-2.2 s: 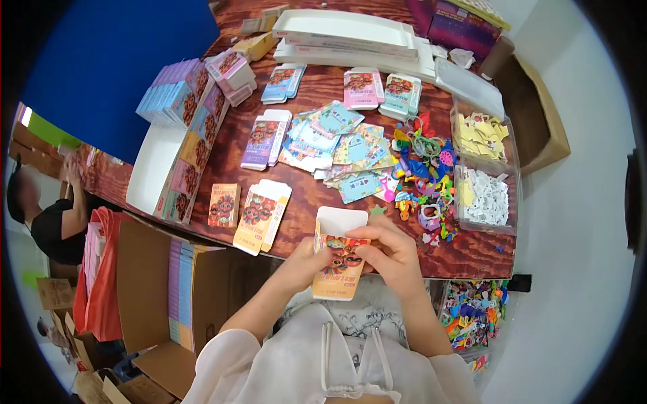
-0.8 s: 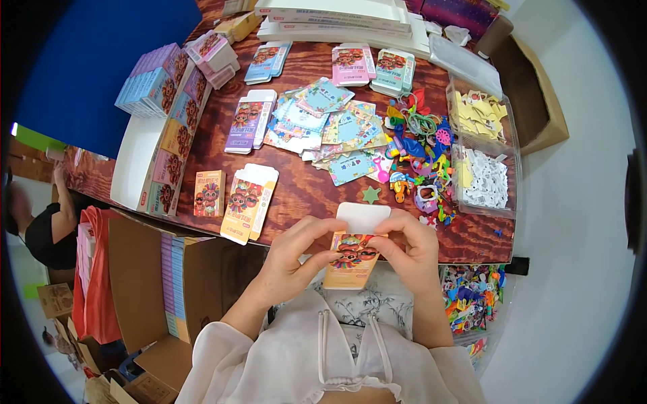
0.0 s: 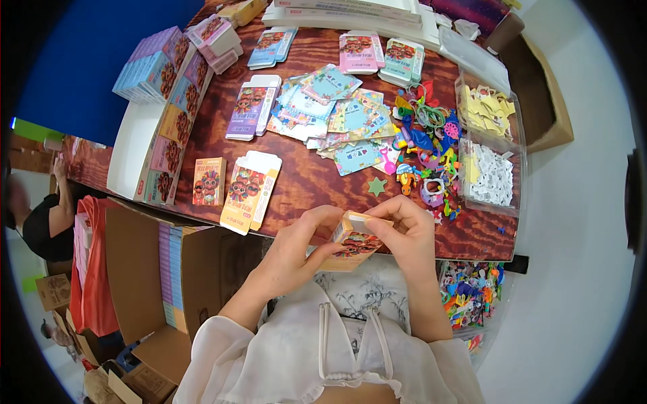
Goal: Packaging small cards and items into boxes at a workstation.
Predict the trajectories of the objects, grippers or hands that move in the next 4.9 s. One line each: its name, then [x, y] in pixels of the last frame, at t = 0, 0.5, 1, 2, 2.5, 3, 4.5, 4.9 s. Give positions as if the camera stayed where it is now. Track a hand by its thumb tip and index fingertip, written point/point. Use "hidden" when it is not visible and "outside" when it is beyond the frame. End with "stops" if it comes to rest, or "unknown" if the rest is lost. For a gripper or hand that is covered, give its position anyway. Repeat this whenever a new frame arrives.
orange printed carton: [354, 242] [343, 246] [343, 246] [315, 194] [325, 204] [330, 202] [322, 212] [321, 198]
light blue illustrated card: [352, 114] [352, 114] [352, 114] [352, 114] [356, 115] [351, 110] [360, 198] [350, 185]
left hand: [339, 249]/[337, 211] [335, 246]/[341, 198] [329, 240]/[345, 206] [322, 225]/[301, 180] [327, 233]/[312, 186] [332, 234]/[316, 186] [320, 237]/[322, 190] [324, 225]/[316, 179]
right hand: [368, 224]/[369, 216] [372, 237]/[364, 220] [369, 230]/[355, 216] [376, 131]/[384, 118] [354, 133]/[371, 118] [345, 123]/[365, 112] [376, 240]/[372, 227] [340, 236]/[333, 199]

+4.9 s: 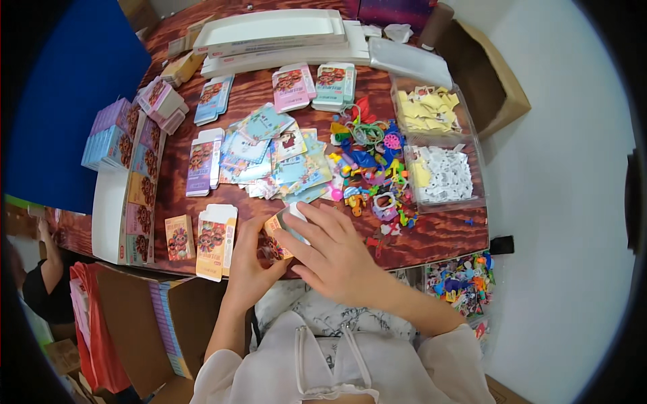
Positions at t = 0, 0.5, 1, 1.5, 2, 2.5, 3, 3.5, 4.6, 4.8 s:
orange printed carton: [280, 234] [287, 235] [286, 237] [284, 238] [299, 244] [294, 240] [303, 242] [300, 237] [342, 236] [340, 234]
light blue illustrated card: [291, 222] [289, 232] [288, 234] [285, 236] [299, 241] hidden hidden hidden hidden hidden
pale green loop toy: hidden [376, 133] [378, 133] [404, 165] [363, 193] [315, 225] [311, 212] hidden hidden hidden
left hand: [288, 259]/[272, 218] [293, 260]/[276, 218] [293, 263]/[276, 219] [293, 264]/[274, 221] [298, 266]/[285, 220] [302, 257]/[283, 222] [309, 259]/[291, 223] [300, 262]/[288, 222] [338, 266]/[333, 219] [339, 264]/[331, 216]
right hand: [299, 267]/[280, 237] [373, 150]/[374, 149] [379, 133]/[386, 135] [397, 154]/[401, 151] [346, 173]/[347, 168] [309, 228]/[312, 217] [299, 201]/[290, 194] [402, 202]/[400, 201] [404, 156]/[419, 155] [411, 155]/[422, 153]

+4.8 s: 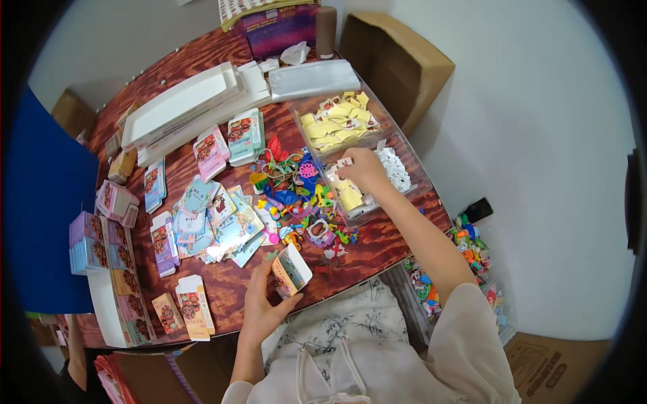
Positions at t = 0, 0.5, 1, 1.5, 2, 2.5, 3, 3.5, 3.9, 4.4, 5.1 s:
orange printed carton: [290, 272] [290, 272] [288, 273] [290, 274] [289, 272] [288, 272] [287, 274] [289, 275] [285, 278] [271, 273] [239, 293]
small white packet: hidden hidden hidden hidden hidden hidden hidden [393, 160] [388, 162] [275, 260] hidden
left hand: [300, 298]/[276, 258] [297, 298]/[276, 259] [297, 299]/[274, 261] [301, 300]/[278, 262] [298, 299]/[276, 259] [296, 299]/[274, 260] [296, 302]/[274, 264] [299, 301]/[276, 264] [296, 303]/[273, 266] [280, 290]/[252, 261] [264, 297]/[229, 277]
right hand: [338, 171]/[349, 164] [364, 164]/[361, 161] [377, 162]/[376, 160] [374, 174]/[373, 166] [387, 156]/[391, 156] [388, 155]/[391, 156] [387, 162]/[390, 165] [391, 174]/[386, 163] [391, 174]/[388, 156] [284, 260]/[278, 252] [237, 277]/[219, 269]

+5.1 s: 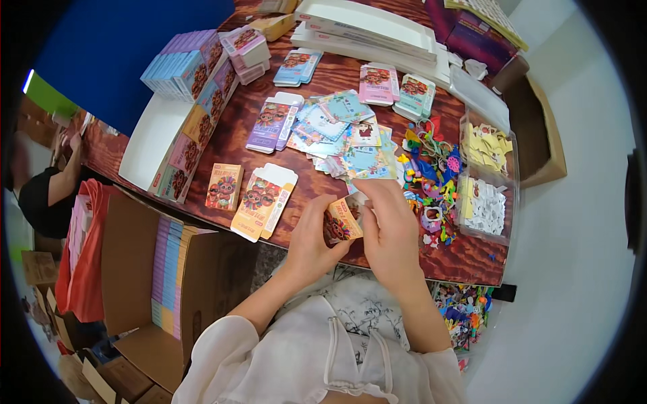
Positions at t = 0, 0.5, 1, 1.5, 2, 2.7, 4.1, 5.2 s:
orange printed carton: [343, 220] [355, 213] [373, 233] [356, 242] [340, 239] [336, 247] [218, 179] [217, 184]
orange printed carton: [263, 201] [263, 201] [263, 201] [263, 201] [263, 201] [263, 201] [260, 200] [346, 253]
left hand: [348, 239]/[334, 199] [353, 244]/[333, 201] [358, 257]/[346, 196] [344, 251]/[338, 210] [330, 252]/[323, 203] [325, 254]/[326, 210] [232, 194]/[203, 158] [342, 260]/[355, 236]
right hand: [368, 206]/[362, 186] [372, 225]/[381, 203] [396, 223]/[394, 208] [376, 227]/[370, 215] [353, 221]/[355, 216] [359, 242]/[352, 230] [272, 214]/[273, 175] [369, 257]/[365, 233]

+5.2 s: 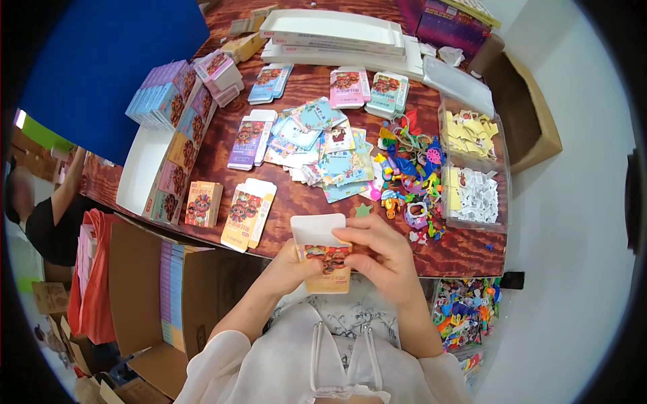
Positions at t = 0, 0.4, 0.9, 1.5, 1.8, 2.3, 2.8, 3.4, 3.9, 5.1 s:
orange printed carton: [323, 258] [344, 242] [341, 247] [341, 249] [346, 246] [343, 253] [337, 264] [333, 266] [345, 240] [281, 165]
left hand: [324, 264]/[337, 241] [321, 249]/[327, 219] [323, 259]/[325, 227] [327, 255]/[333, 225] [328, 255]/[329, 222] [328, 259]/[325, 228] [325, 268]/[329, 226] [325, 266]/[331, 226] [321, 246]/[321, 199] [295, 181]/[284, 151]
right hand: [346, 260]/[338, 236] [367, 231]/[370, 217] [366, 230]/[365, 218] [362, 239]/[366, 219] [367, 233]/[375, 215] [362, 236]/[362, 225] [355, 239]/[358, 235] [364, 257]/[355, 242] [374, 219]/[366, 209] [351, 161]/[337, 133]

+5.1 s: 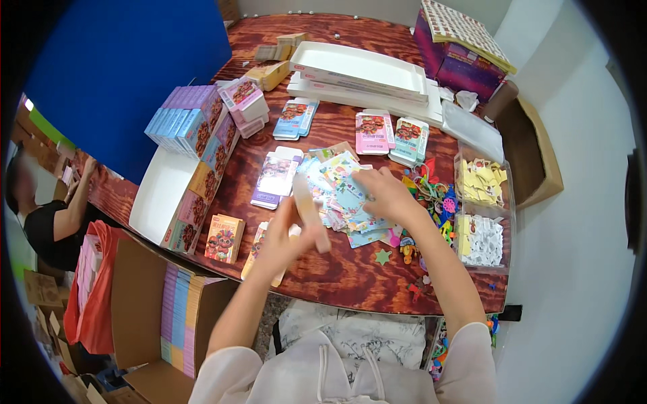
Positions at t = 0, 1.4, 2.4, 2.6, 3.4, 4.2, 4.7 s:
orange printed carton: [309, 212] [329, 242] [346, 259] [338, 258] [350, 262] [345, 263] [361, 266]
pastel illustrated card: hidden [365, 232] [364, 255] [356, 254] [354, 260] hidden hidden
pink plastic wheel toy: [449, 205] [449, 205] [449, 205] [449, 205] [449, 205] [462, 198] [426, 244]
left hand: [323, 229]/[310, 195] [329, 264]/[322, 222] [336, 276]/[340, 237] [332, 276]/[330, 238] [346, 283]/[338, 245] [349, 285]/[339, 248] [357, 285]/[349, 247]
right hand: [369, 205]/[357, 176] [382, 228]/[380, 220] [369, 246]/[373, 236] [359, 251]/[364, 231] [378, 271]/[377, 257] [460, 202]/[464, 201] [425, 247]/[424, 247]

